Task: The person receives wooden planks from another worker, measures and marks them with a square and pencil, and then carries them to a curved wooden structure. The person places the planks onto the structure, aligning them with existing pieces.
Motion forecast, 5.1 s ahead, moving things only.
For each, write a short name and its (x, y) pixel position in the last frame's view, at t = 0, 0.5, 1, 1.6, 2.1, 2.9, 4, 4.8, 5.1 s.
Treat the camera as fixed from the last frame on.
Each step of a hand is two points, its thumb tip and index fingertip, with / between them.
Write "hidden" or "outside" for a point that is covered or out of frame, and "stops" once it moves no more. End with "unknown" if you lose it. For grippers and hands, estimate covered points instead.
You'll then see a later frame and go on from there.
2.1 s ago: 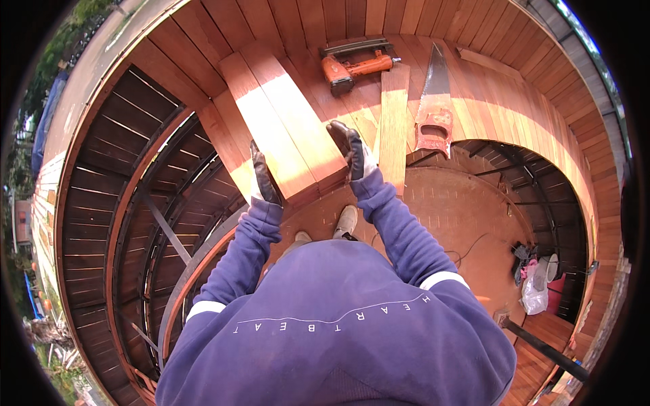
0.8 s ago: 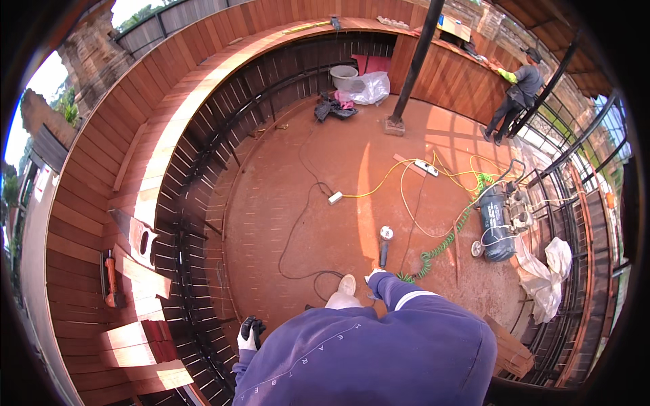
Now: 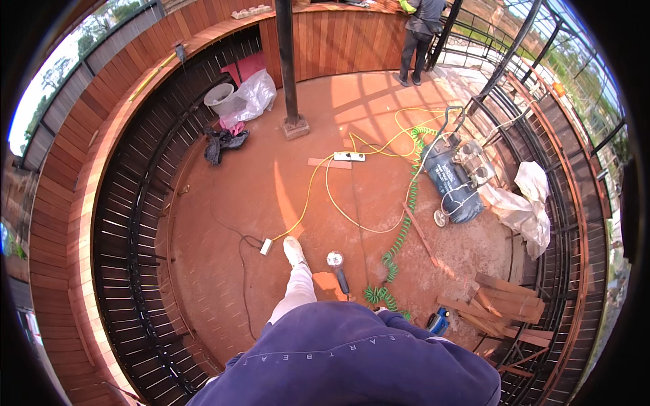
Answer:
left hand: (258, 339)/(258, 342) (242, 184)/(241, 187) (271, 154)/(268, 158) (312, 81)/(312, 84) (298, 77)/(297, 79) (265, 19)/(261, 19) (301, 12)/(304, 16) (290, 29)/(293, 31) (290, 35)/(292, 38)
right hand: (366, 310)/(370, 311) (365, 203)/(367, 204) (352, 237)/(350, 246) (367, 98)/(367, 101) (324, 66)/(323, 69) (302, 16)/(297, 19) (300, 12)/(304, 13) stops

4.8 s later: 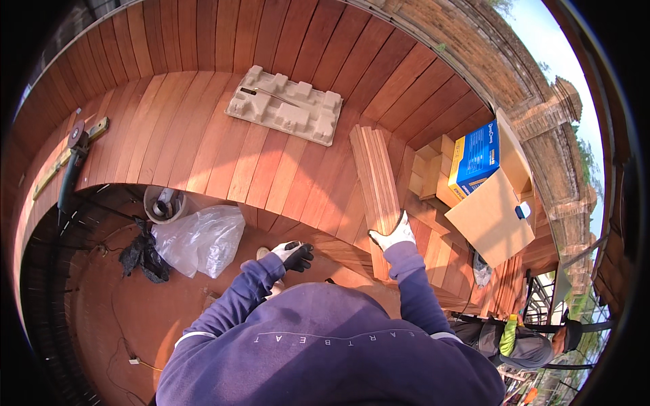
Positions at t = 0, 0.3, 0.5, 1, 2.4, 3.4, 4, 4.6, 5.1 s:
bundle of reddish wooden planks: (380, 195) (382, 194) (379, 201) (310, 336) outside hidden hidden hidden hidden
left hand: (305, 246)/(311, 248) (290, 263)/(295, 259) (288, 303)/(294, 300) (282, 365)/(286, 360) outside unknown
right hand: (372, 232)/(406, 209) (370, 218)/(404, 197) (377, 213)/(393, 193) (354, 332)/(347, 317) outside unknown

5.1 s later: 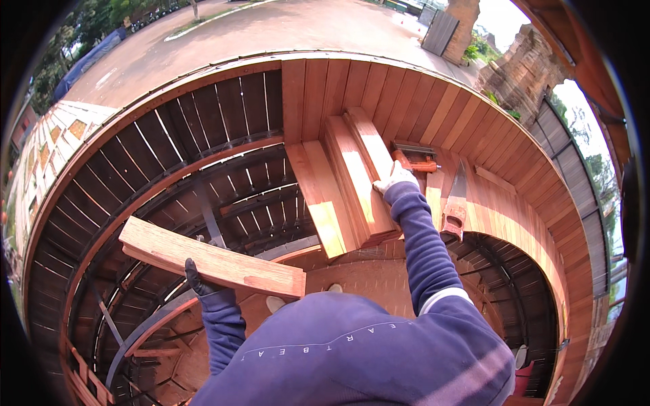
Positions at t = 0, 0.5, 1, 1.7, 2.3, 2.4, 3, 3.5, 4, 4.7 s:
bundle of reddish wooden planks: (376, 157) (376, 160) (386, 170) stops
bundle of reddish wooden planks: (213, 262) (237, 240) (241, 236) (319, 200) (364, 194) (365, 195) (374, 203) (375, 197) (374, 196) (368, 172)
left hand: (186, 262)/(202, 239) (208, 234)/(224, 217) (205, 225)/(224, 210) (288, 168)/(306, 173) (356, 173)/(370, 176) (356, 176)/(371, 181) (369, 177)/(345, 175) (358, 158)/(330, 157) (359, 150)/(328, 149) (353, 141)/(325, 138)
right hand: (375, 185)/(398, 161) (389, 182)/(405, 168) (416, 203)/(417, 192) (372, 267)/(382, 228) (381, 279)/(409, 242) (380, 279)/(407, 243) (393, 281)/(408, 253) (388, 277)/(398, 247) (393, 269)/(408, 247) (385, 220)/(401, 199)

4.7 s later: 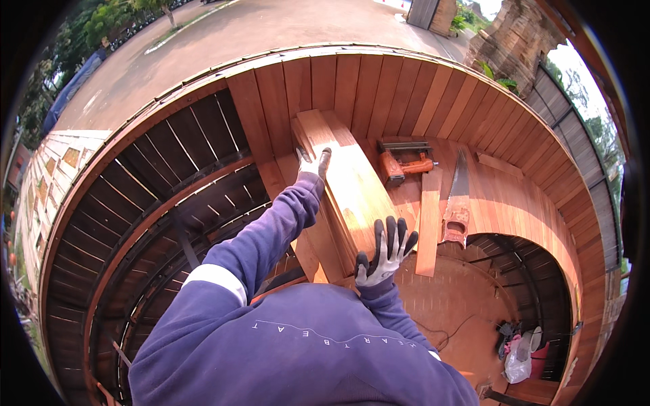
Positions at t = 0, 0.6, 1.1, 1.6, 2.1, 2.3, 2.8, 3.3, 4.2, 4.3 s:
bundle of reddish wooden planks: (345, 188) (335, 190) (348, 189) (330, 191) stops
left hand: (327, 150)/(298, 148) (316, 161)/(318, 159) (330, 213)/(320, 197) (325, 246)/(311, 228) (345, 288)/(330, 259) (322, 308)/(322, 293) (281, 324)/(277, 324) (273, 367)/(276, 366) (313, 393)/(318, 391) (313, 395)/(318, 392)
right hand: (365, 255)/(383, 226) (386, 217)/(389, 191) (378, 251)/(389, 217) (420, 252)/(440, 235) (415, 257)/(420, 244) (412, 252)/(418, 242) (389, 352)/(393, 353) (371, 307)/(377, 299) (199, 332)/(170, 321) (202, 330)/(173, 319)

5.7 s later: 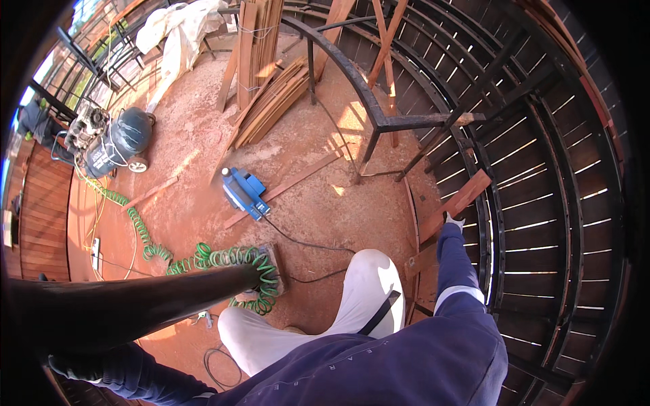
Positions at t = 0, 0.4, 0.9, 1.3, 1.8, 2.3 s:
single dark red wooden plank: (454, 206) (458, 197) (464, 231) hidden hidden hidden
left hand: (88, 359)/(64, 304) (105, 362)/(77, 314) (125, 314)/(110, 292) (186, 279)/(184, 262) unknown
right hand: (449, 212)/(465, 218) (453, 208)/(457, 207) (433, 249)/(439, 243) outside/(501, 373) unknown

